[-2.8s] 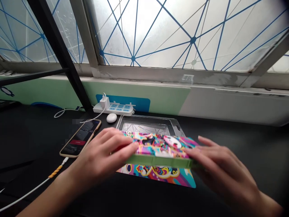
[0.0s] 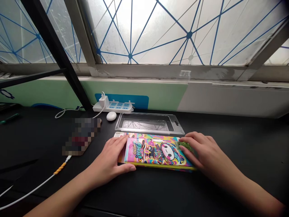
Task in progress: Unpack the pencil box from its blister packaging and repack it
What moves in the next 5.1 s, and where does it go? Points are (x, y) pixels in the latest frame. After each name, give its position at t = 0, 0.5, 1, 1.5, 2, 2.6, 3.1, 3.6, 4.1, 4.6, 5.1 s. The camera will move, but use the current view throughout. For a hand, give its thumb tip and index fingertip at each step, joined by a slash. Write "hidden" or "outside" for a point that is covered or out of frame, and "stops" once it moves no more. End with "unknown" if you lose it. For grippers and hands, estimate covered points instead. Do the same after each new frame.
colorful cartoon pencil box: (158, 152) (154, 151) (155, 153) (161, 158) (162, 153) (161, 138) (147, 117) (148, 119) (146, 122) (146, 121) (143, 124)
printed cardboard backing card: (120, 137) (120, 137) (120, 137) (120, 137) (120, 137) (120, 137) (120, 137) (120, 137) (145, 149) (151, 163) (190, 143)
left hand: (133, 165)/(130, 136) (132, 163)/(127, 129) (128, 158)/(133, 142) (130, 161)/(130, 138) (119, 152)/(127, 134) (135, 147)/(129, 120) (132, 125)/(127, 112) (134, 130)/(131, 115) (125, 127)/(130, 118) (130, 127)/(135, 118) (127, 129)/(135, 123)
right hand: (181, 148)/(179, 143) (150, 141)/(151, 143) (157, 149)/(153, 145) (201, 201)/(186, 154) (198, 163)/(189, 141) (190, 149)/(186, 124) (166, 121)/(164, 108) (165, 123)/(164, 111) (150, 148)/(150, 138) (148, 145)/(156, 144) (184, 126)/(192, 134)

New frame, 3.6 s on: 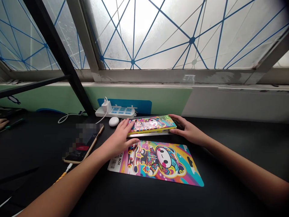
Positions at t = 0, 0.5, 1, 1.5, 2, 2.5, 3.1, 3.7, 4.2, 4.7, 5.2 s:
colorful cartoon pencil box: (151, 125) (149, 128) (150, 127) (146, 131) (148, 133) (150, 143) (147, 143) (140, 144) (163, 147) (151, 146) hidden
clear plastic blister tray: (153, 133) (153, 131) (152, 130) (149, 133) (147, 136) (150, 146) (148, 146) (142, 147) (161, 148) (149, 148) hidden
printed cardboard backing card: (155, 161) (149, 159) (157, 174) (199, 153) (205, 149) (213, 156) (225, 154) (205, 160) (214, 154) (203, 154) (167, 150)
left hand: (137, 137)/(134, 121) (128, 133)/(133, 124) (133, 134)/(138, 124) (130, 135)/(138, 129) (150, 145)/(148, 127) (155, 141)/(153, 139) (154, 147)/(157, 135) (166, 165)/(164, 141) (132, 119)/(138, 117) (122, 117)/(131, 116) (122, 116)/(130, 116)
right hand: (170, 130)/(168, 116) (155, 158)/(154, 146) (153, 154)/(161, 153) (191, 134)/(200, 142) (184, 131)/(184, 133) (190, 134)/(201, 143) (193, 132)/(204, 140) (183, 134)/(193, 145) (193, 141)/(198, 141) (180, 145)/(180, 136) (143, 141)/(147, 130)

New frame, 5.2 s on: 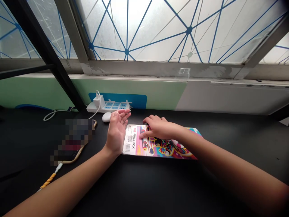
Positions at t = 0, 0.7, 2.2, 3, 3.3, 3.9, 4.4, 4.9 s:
clear plastic blister tray: hidden hidden hidden (160, 131) (159, 137) (162, 136) (162, 133) (160, 134)
printed cardboard backing card: (163, 143) (167, 142) (168, 139) (160, 141) (161, 149) (163, 150) (163, 119) (162, 120)
left hand: (116, 111)/(125, 111) (121, 112)/(127, 112) (131, 117)/(131, 119) (141, 121)/(142, 122) (144, 148)/(146, 126) (143, 145)/(152, 127) (147, 136)/(143, 108) (145, 136)/(142, 117)
right hand: (139, 136)/(142, 125) (198, 118)/(184, 118) (183, 130)/(189, 127) (188, 142)/(192, 146) (182, 149)/(184, 153) (176, 148)/(175, 124) (177, 141)/(177, 123) (177, 141)/(180, 123)

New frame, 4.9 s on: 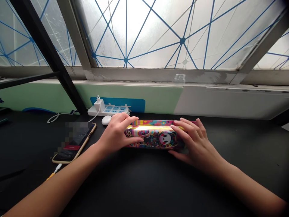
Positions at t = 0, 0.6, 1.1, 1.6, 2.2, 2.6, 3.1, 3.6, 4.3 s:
colorful cartoon pencil box: (154, 137) (157, 143) hidden hidden hidden hidden (136, 130) (138, 129) (130, 128)
clear plastic blister tray: (154, 136) (157, 144) hidden hidden hidden (122, 131) (135, 134) (134, 132) (127, 129)
printed cardboard backing card: (157, 124) (157, 134) (156, 134) (159, 135) (156, 134) (162, 133) (175, 131) (179, 131) (176, 132)
left hand: (141, 138)/(138, 120) (143, 140)/(140, 139) (129, 126)/(128, 119) (131, 127)/(129, 118) (126, 123)/(125, 117) (125, 122)/(123, 119) (131, 126)/(131, 121) (136, 136)/(142, 126) (130, 137)/(136, 127)
right hand: (172, 144)/(173, 126) (176, 143)/(172, 136) (172, 147)/(167, 138) (185, 133)/(182, 131) (184, 132)/(193, 140) (189, 130)/(196, 137) (183, 130)/(185, 122) (177, 140)/(159, 130) (177, 140)/(160, 133)

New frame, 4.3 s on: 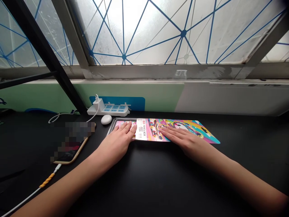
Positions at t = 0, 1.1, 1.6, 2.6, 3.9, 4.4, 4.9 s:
colorful cartoon pencil box: (129, 127) (129, 126) (138, 126) (142, 127) (149, 126) stops
clear plastic blister tray: (126, 128) (126, 128) (136, 129) (143, 130) (152, 128) stops
printed cardboard backing card: (176, 131) (177, 129) (187, 127) (197, 130) (151, 157) stops
left hand: (129, 136)/(136, 125) (130, 134)/(137, 124) (130, 133)/(135, 123) (133, 130)/(136, 125) (141, 132)/(142, 127) (138, 133)/(141, 125) (135, 131)/(139, 125)
right hand: (177, 139)/(160, 132) (184, 135)/(166, 126) (198, 133)/(178, 128) (183, 134)/(167, 125) (115, 178)/(114, 154) (120, 174)/(117, 151) (120, 173)/(118, 151)

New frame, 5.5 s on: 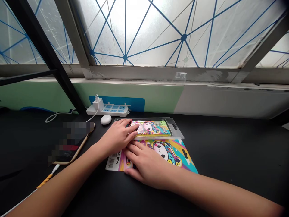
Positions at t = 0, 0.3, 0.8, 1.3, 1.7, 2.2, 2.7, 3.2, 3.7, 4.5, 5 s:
colorful cartoon pencil box: (148, 128) (148, 128) (146, 128) (145, 127) (149, 128) (147, 162) (154, 164) (156, 166) (153, 160) (150, 157) (144, 156)
left hand: (135, 131)/(139, 125) (135, 131)/(139, 125) (135, 131)/(137, 122) (132, 129)/(129, 112) (128, 133)/(130, 124) (121, 173)/(124, 151) (121, 174)/(116, 139) (121, 174)/(119, 145) (121, 166)/(122, 152) (121, 166)/(121, 145) (118, 167)/(116, 140)
right hand: (125, 170)/(123, 156) (145, 135)/(145, 137) (157, 135)/(156, 123) (159, 135)/(160, 123) (174, 133)/(169, 125) (179, 175)/(173, 172) (181, 172)/(176, 153) (191, 146)/(176, 146) (179, 161)/(178, 151) (180, 152)/(181, 149) (142, 157)/(147, 148)

